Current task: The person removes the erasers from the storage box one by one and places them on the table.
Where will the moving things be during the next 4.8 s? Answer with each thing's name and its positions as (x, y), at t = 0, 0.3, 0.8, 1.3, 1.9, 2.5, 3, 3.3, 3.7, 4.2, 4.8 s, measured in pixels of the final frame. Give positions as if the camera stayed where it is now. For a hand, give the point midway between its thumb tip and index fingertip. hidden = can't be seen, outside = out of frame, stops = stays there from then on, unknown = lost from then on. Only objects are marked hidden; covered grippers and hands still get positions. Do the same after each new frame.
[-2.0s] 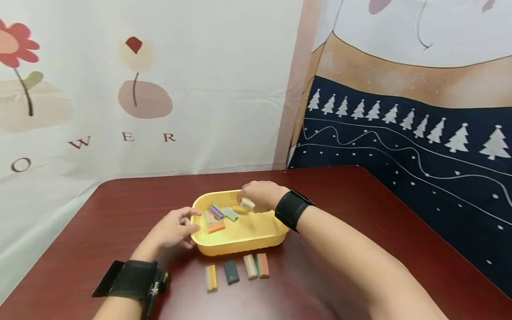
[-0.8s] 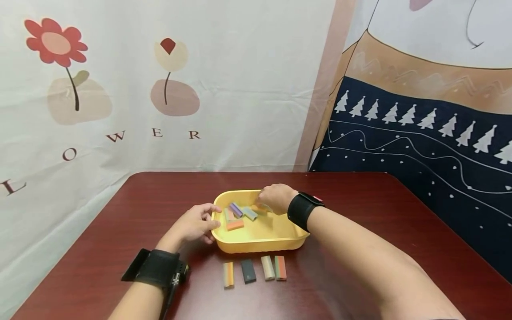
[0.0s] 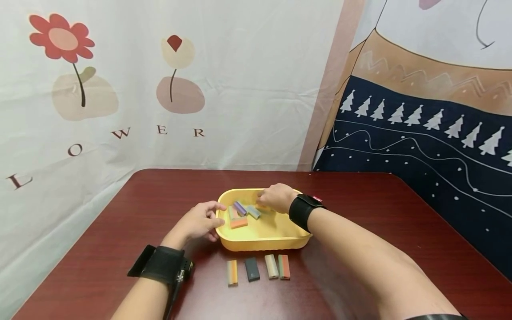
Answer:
pale blue and cream eraser: hidden hidden hidden hidden (283, 202) (299, 233) (300, 264) stops
right hand: (268, 205) (267, 205) (268, 203) (270, 203) (282, 207) (300, 237) (306, 272) (303, 274) (302, 275) (303, 264) (278, 211)

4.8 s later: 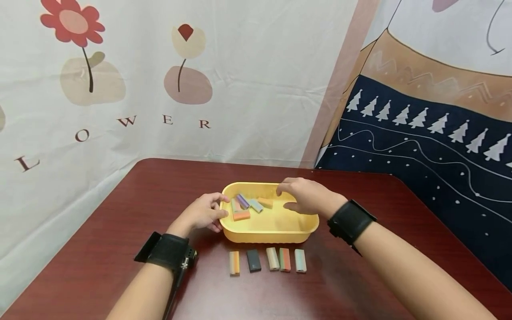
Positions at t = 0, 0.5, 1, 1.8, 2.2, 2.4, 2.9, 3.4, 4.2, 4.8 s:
mustard yellow and green eraser: (265, 203) (265, 203) (264, 203) (265, 202) (267, 199) (269, 197) (286, 199) (313, 219) (319, 259) (317, 260)
right hand: (282, 205) (271, 203) (262, 203) (258, 203) (261, 200) (266, 198) (285, 200) (311, 227) (321, 266) (319, 266)

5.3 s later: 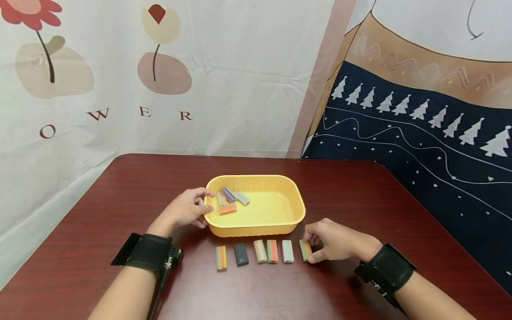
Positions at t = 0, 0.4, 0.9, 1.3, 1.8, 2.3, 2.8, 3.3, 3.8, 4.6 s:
gray-blue and green eraser: (242, 198) (242, 198) (242, 198) (242, 198) (242, 198) (242, 198) (241, 198) (241, 199) (243, 199) (268, 190)
right hand: (308, 255) (308, 255) (308, 252) (300, 226) (269, 198) (249, 202) (245, 203) (245, 204) (246, 201) (267, 196)

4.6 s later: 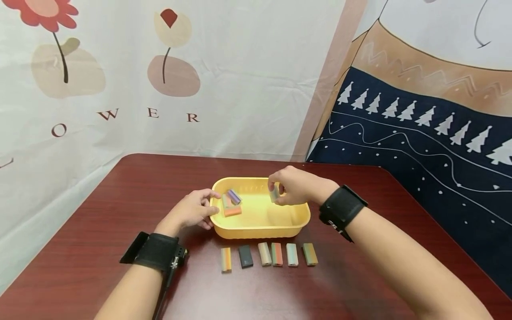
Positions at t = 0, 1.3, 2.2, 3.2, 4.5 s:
gray-blue and green eraser: (274, 193) (326, 250) stops
right hand: (274, 199) (327, 256) (326, 257) (267, 202) (235, 205)

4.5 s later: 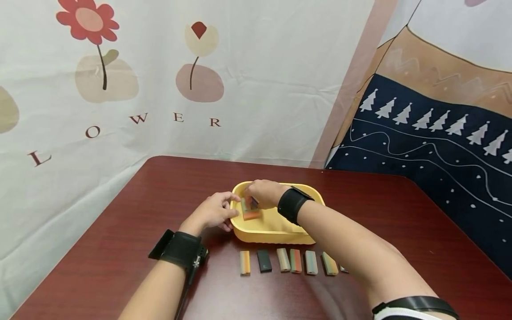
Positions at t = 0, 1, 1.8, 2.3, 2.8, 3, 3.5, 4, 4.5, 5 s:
purple striped eraser: (254, 202) (279, 198) (339, 222) (356, 249) (357, 254) stops
right hand: (253, 208) (280, 205) (337, 234) (355, 258) (355, 265) (355, 266) (354, 263) (334, 223) (287, 205) (261, 210)

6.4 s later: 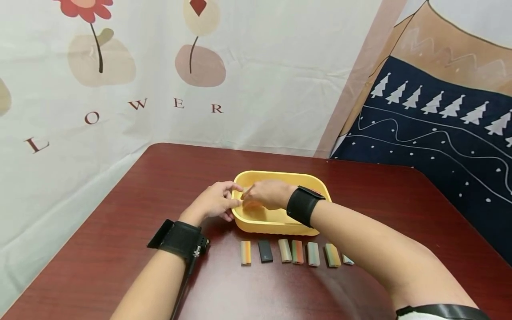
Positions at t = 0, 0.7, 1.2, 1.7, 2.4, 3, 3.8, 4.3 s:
orange eraser: (247, 195) (309, 179) (363, 213) (380, 249) (377, 251) (378, 253) hidden hidden
right hand: (250, 208) (307, 184) (360, 219) (378, 255) (374, 257) (376, 256) (275, 198) (251, 205)

